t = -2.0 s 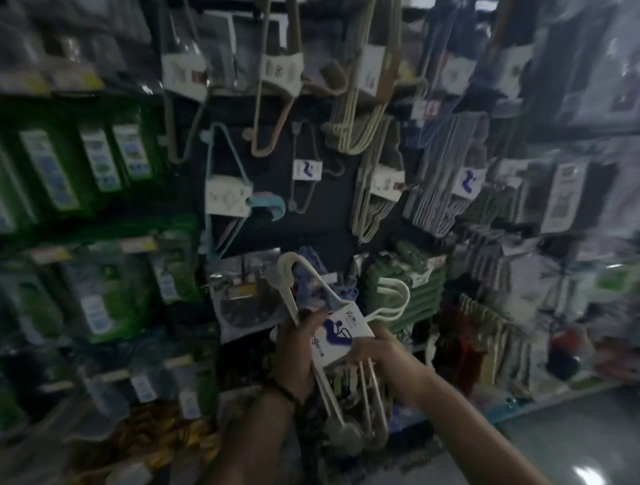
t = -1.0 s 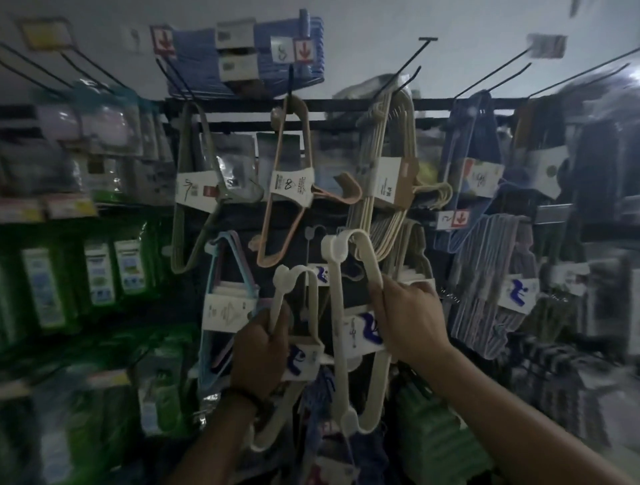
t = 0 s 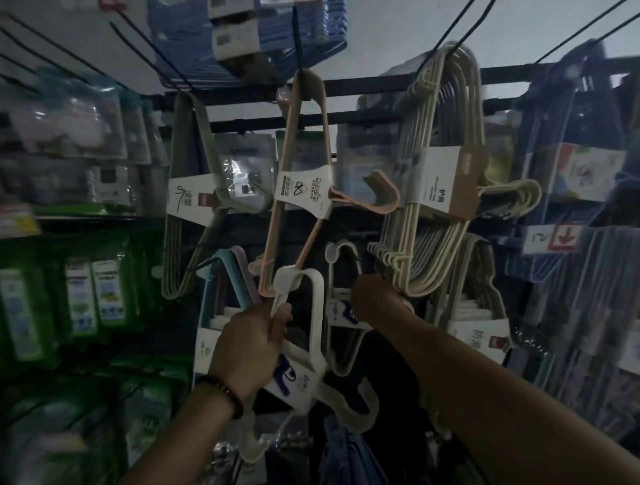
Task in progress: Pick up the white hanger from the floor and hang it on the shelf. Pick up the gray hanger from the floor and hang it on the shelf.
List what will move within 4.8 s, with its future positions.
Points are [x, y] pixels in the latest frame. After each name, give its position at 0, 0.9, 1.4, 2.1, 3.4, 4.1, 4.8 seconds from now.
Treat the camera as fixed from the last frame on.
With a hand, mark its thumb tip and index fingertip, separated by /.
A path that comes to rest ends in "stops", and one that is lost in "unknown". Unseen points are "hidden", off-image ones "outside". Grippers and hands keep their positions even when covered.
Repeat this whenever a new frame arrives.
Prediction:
white plastic hanger bundle with purple logo: [345, 310] [366, 308] hidden hidden hidden hidden hidden
white plastic hanger bundle with purple logo: [290, 370] [363, 342] [351, 317] [361, 314] hidden hidden hidden
left hand: [283, 303]/[287, 323] [349, 285]/[353, 287] [358, 339]/[341, 291] [292, 395]/[288, 386] unknown
right hand: [363, 300]/[366, 298] [387, 322]/[391, 281] [375, 301]/[371, 262] [326, 390]/[324, 356] unknown

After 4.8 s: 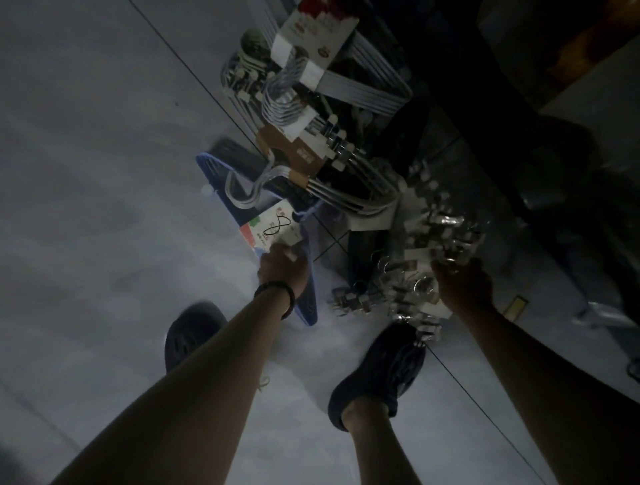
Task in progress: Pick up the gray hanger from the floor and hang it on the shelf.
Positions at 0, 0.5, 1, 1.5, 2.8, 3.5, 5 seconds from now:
blue hanger bundle with colorful label: [270, 230] [270, 230] [248, 271] [220, 244] [239, 261] [249, 255] [249, 255]
gray hanger bundle with brown and white label: [298, 157] [298, 157] [298, 157] [295, 152] [283, 102] [173, 247] [183, 306]
bunch of metal clip hangers: [425, 260] [403, 259] stops
left hand: [307, 248]/[296, 252] [308, 306]/[302, 303] [254, 266]/[243, 274] [219, 240]/[205, 242] [226, 247]/[201, 255] [152, 236]/[165, 238] [104, 297]/[169, 282]
right hand: [427, 262]/[460, 266] [301, 283]/[317, 271] [285, 319]/[285, 308] [331, 220]/[345, 176] [297, 207]/[336, 202] [225, 220]/[230, 238] [136, 153]/[131, 147]

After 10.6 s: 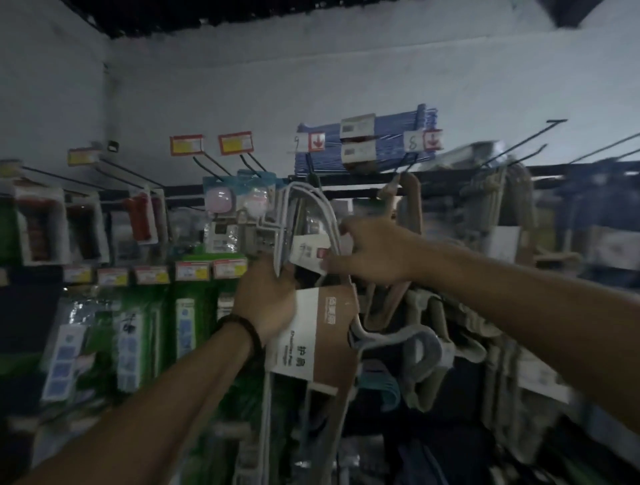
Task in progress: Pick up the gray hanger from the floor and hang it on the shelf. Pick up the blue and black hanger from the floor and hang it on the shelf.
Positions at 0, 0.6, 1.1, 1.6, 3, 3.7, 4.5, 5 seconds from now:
gray hanger bundle with brown and white label: [312, 335] [584, 408] outside [577, 235] [588, 249] hidden hidden hidden
left hand: [289, 259]/[296, 268] [520, 284]/[503, 292] outside/[631, 234] [601, 227]/[570, 175] [568, 279]/[545, 271] unknown
right hand: [317, 259]/[337, 249] [572, 269]/[597, 281] outside [585, 171]/[585, 177] [576, 227]/[589, 237] outside outside outside

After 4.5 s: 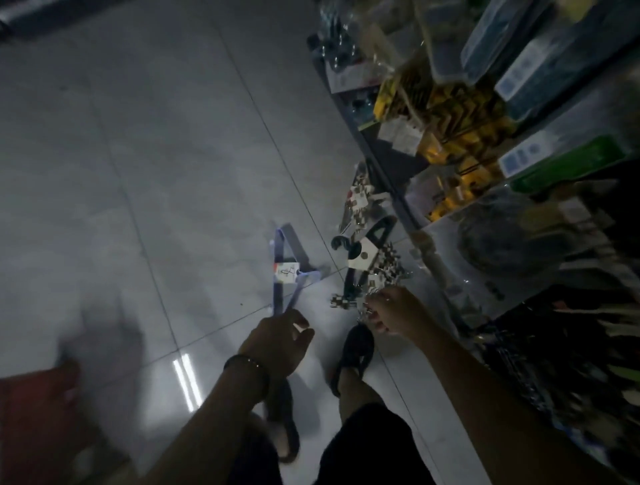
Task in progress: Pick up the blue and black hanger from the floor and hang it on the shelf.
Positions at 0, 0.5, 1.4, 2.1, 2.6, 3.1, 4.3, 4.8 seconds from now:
blue hanger bundle with colorful label: [288, 272] [288, 272] [288, 272] [288, 272] [288, 272] [276, 274] [369, 51] hidden
black-teal hanger bundle with white label: [362, 255] [362, 255] [342, 254] [289, 265] [283, 273] [284, 278] [410, 216] hidden
left hand: [311, 331]/[307, 332] [305, 293]/[302, 293] [314, 276]/[311, 278] [292, 268]/[292, 266] [284, 277]/[273, 280] [282, 274]/[283, 276] [396, 188]/[391, 169] unknown
right hand: [368, 301]/[369, 307] [347, 286]/[348, 290] [321, 276]/[337, 278] [318, 281]/[328, 280] [314, 269]/[313, 268] [313, 274]/[315, 274] [464, 114]/[495, 109] unknown

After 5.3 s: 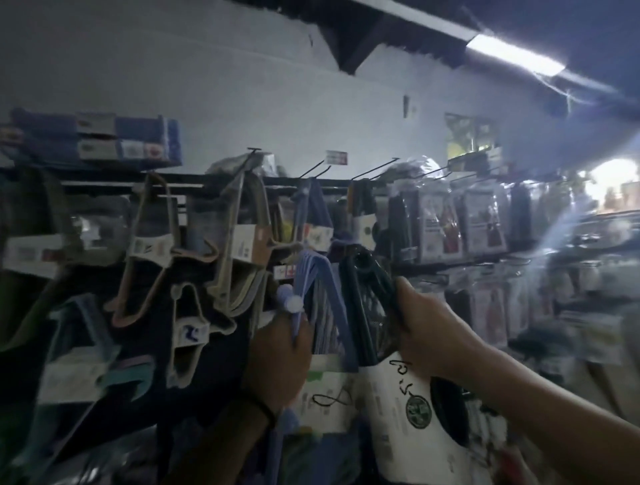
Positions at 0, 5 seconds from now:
blue hanger bundle with colorful label: [322, 385] [336, 232]
black-teal hanger bundle with white label: [408, 405] [378, 215]
left hand: [305, 316]/[303, 341] [323, 234]/[318, 212]
right hand: [391, 317]/[392, 310] [333, 211]/[330, 205]

